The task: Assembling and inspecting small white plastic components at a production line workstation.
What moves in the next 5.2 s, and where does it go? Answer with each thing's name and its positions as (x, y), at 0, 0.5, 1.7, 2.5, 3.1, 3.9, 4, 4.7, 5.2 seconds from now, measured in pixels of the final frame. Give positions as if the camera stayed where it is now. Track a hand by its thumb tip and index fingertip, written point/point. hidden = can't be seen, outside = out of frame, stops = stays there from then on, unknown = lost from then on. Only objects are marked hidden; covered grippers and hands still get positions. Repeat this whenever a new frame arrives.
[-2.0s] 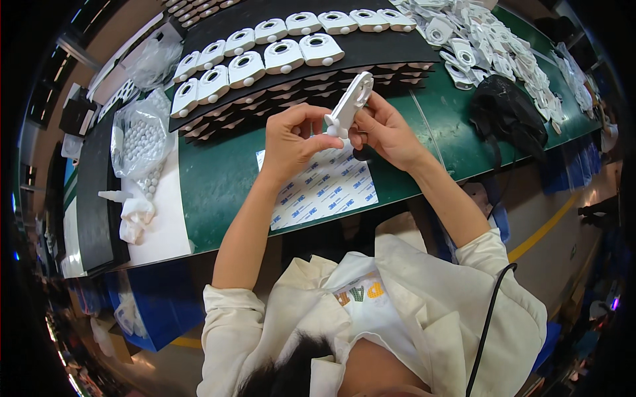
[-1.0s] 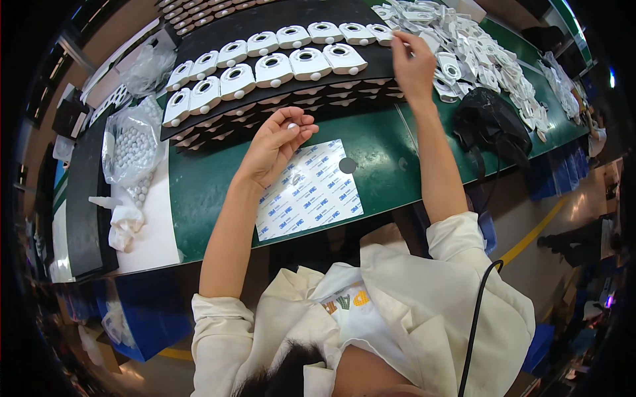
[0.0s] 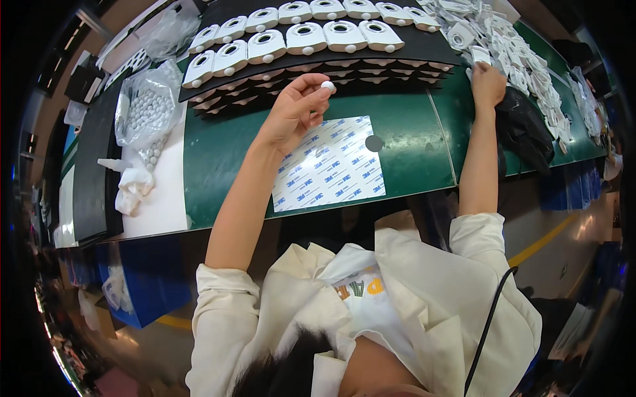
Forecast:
white plastic housing: (480, 57) (356, 105) (331, 128) (357, 116) (379, 81) (376, 82) (376, 68) (415, 40) (414, 40)
small white plastic dome: (328, 87) (322, 82) (325, 80) (332, 82) (343, 88) (348, 100) (361, 91) (426, 54) (424, 54)
left hand: (327, 87)/(330, 78) (322, 82)/(326, 77) (323, 86)/(326, 73) (329, 89)/(330, 76) (340, 99)/(338, 84) (356, 117)/(350, 99) (354, 114)/(346, 89) (161, 140)/(151, 121) (113, 110)/(116, 102)
right hand: (475, 67)/(479, 65) (376, 107)/(372, 95) (343, 130)/(337, 120) (375, 118)/(374, 115) (379, 90)/(374, 78) (382, 91)/(380, 71) (393, 75)/(393, 53) (425, 34)/(424, 30) (467, 79)/(485, 75)

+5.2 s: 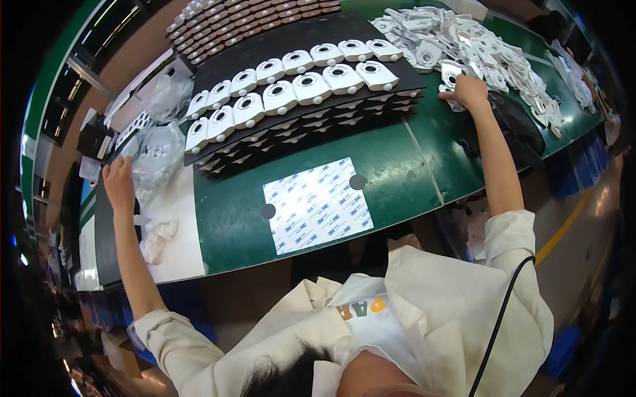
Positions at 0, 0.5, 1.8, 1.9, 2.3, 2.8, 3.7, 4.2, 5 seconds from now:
white plastic housing: (451, 76) (451, 78) (311, 171) (308, 175) (305, 184) (308, 185) (337, 156) (344, 127) (341, 130)
small white plastic dome: hidden hidden (206, 154) (225, 154) (293, 129) (293, 133) (304, 136) (309, 140) (314, 146)
left hand: (127, 169)/(129, 162) (176, 210)/(170, 204) (192, 146)/(202, 143) (216, 142)/(229, 139) (287, 121)/(304, 125) (288, 137)/(295, 125) (300, 141)/(304, 129) (310, 147)/(308, 135) (317, 150)/(316, 140)
right hand: (446, 95)/(462, 85) (453, 84)/(460, 86) (329, 172)/(321, 162) (325, 174)/(319, 166) (322, 181)/(318, 176) (325, 180)/(320, 173) (347, 156)/(350, 147) (347, 139)/(346, 127) (345, 134)/(338, 123)

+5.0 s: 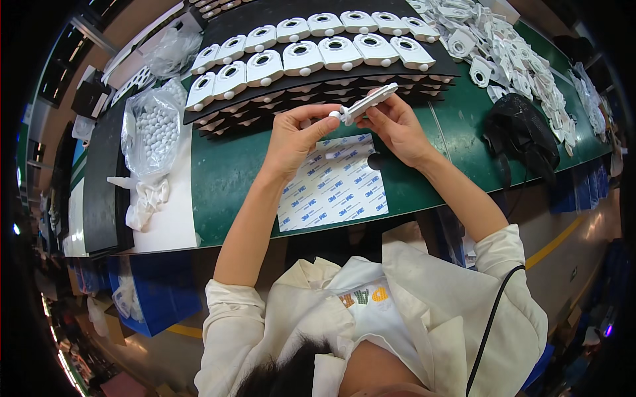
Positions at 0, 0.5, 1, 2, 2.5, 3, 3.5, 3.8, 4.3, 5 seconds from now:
white plastic housing: (376, 49) (376, 49) (376, 49) (376, 49) (376, 49) (376, 49) (339, 54) (335, 49) (326, 26) (318, 11)
white plastic housing: (411, 53) (411, 53) (411, 53) (411, 53) (411, 53) (411, 53) (375, 50) (370, 44) (355, 20) (366, 11)
white plastic housing: (369, 103) (359, 105) (365, 118) (435, 57) (410, 53) (408, 52) (406, 51) (400, 43) (383, 15) (391, 8)
small white plastic dome: (386, 63) (386, 63) (386, 63) (386, 63) (386, 63) (386, 63) (345, 69) (344, 63) (334, 31) hidden
small white plastic dome: (423, 67) (423, 67) (423, 67) (423, 67) (423, 67) (423, 67) (385, 63) (382, 56) (366, 25) hidden
small white plastic dome: (335, 116) (341, 125) (346, 145) (446, 72) hidden hidden hidden hidden hidden hidden
rows of white plastic housings: (297, 44) (297, 44) (297, 44) (297, 44) (297, 44) (297, 44) (298, 44) (296, 40) (292, 20) (294, 7)
left hand: (339, 121)/(337, 110) (350, 136)/(341, 119) (363, 166)/(353, 105) (158, 131)/(153, 127) (217, 69)/(211, 42) unknown
right hand: (371, 108)/(364, 95) (366, 114)/(356, 102) (369, 126)/(362, 114) (446, 51)/(442, 47) (407, 42)/(409, 4) unknown

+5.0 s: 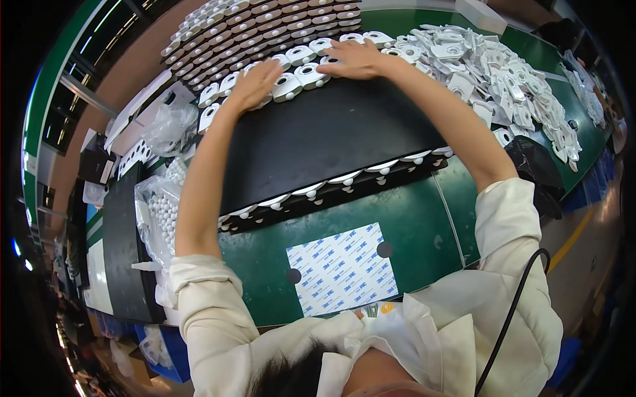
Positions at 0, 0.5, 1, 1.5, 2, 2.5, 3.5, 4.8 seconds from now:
white plastic housing: (311, 75) (339, 67) stops
white plastic housing: (386, 66) (391, 59) hidden hidden hidden (395, 59) (400, 66) (400, 66)
left hand: (277, 72)/(272, 59) (279, 96)/(287, 83) (325, 54)/(322, 42) (329, 56)/(322, 44) (319, 82)/(320, 68) (335, 78)/(336, 59) (191, 180)/(208, 172) (130, 199)/(109, 208)
right hand: (323, 70)/(327, 46) (384, 67)/(383, 59) (367, 49)/(367, 38) (371, 48)/(372, 36) (376, 70)/(378, 59) (402, 66)/(403, 53) (438, 111)/(436, 106) (474, 116)/(463, 109)

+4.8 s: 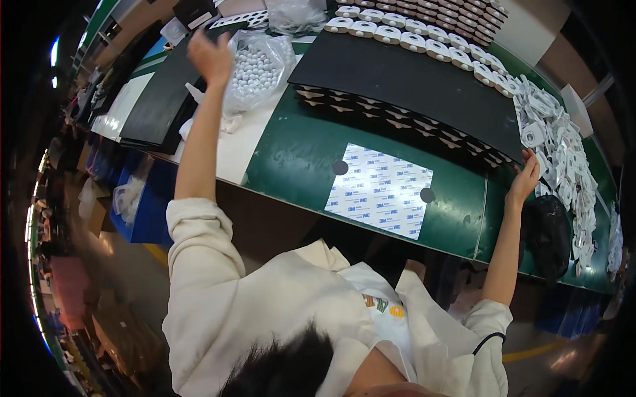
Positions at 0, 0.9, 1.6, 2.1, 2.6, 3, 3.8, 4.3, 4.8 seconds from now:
glue bottle with blue label: (202, 98) (409, 133) (426, 159) (417, 169) (420, 169) (438, 155) (433, 151) (218, 53) (203, 98)
white glue bottle cap: (191, 88) (408, 94) (386, 91) (406, 110) (407, 112) (409, 110) (414, 118) (197, 54) (189, 88)
left hand: (231, 34)/(206, 29) (416, 97)/(421, 92) (385, 86)/(384, 79) (409, 112)/(408, 102) (411, 113)/(411, 103) (408, 107)/(409, 99) (418, 126)/(422, 120) (227, 47)/(221, 51) (196, 87)/(185, 89)
right hand: (533, 158)/(527, 149) (425, 131)/(402, 127) (412, 160)/(421, 155) (397, 173)/(414, 166) (400, 170)/(416, 169) (439, 145)/(436, 149) (443, 139)/(428, 151) (454, 134)/(430, 138) (450, 136)/(431, 142)

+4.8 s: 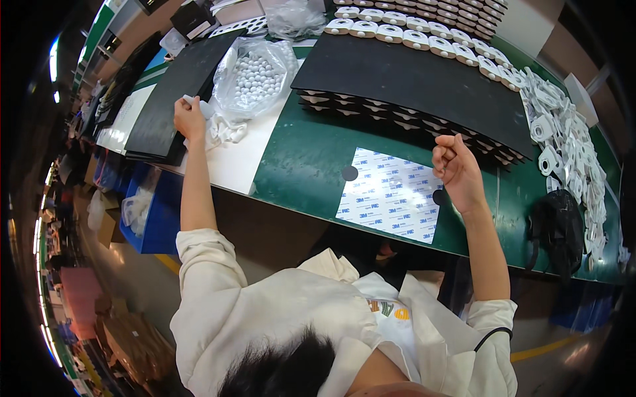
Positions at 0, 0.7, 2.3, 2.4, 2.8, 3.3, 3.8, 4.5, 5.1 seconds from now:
white plastic housing: hidden hidden hidden hidden (557, 140) (515, 181) (441, 176) (402, 174) (460, 153)
glue bottle with blue label: (204, 108) (228, 108) stops
white glue bottle cap: (189, 99) (214, 95) stops
handful of small white plastic domes: hidden hidden (276, 111) (237, 134) (321, 107) (407, 128) (400, 126) (397, 125) (404, 130)
left hand: (197, 97)/(187, 100) (255, 54)/(250, 55) (256, 102)/(267, 103) (233, 117)/(244, 118) (316, 82)/(334, 89) (416, 112)/(432, 106) (407, 104)/(418, 113) (409, 107)/(417, 106) (422, 128)/(425, 118)
right hand: (460, 135)/(441, 142) (463, 135)/(445, 140) (581, 157)/(571, 160) (545, 121)/(550, 127) (551, 149)/(566, 138) (528, 188)/(525, 183) (449, 187)/(451, 177) (413, 181)/(413, 174) (461, 159)/(457, 146)

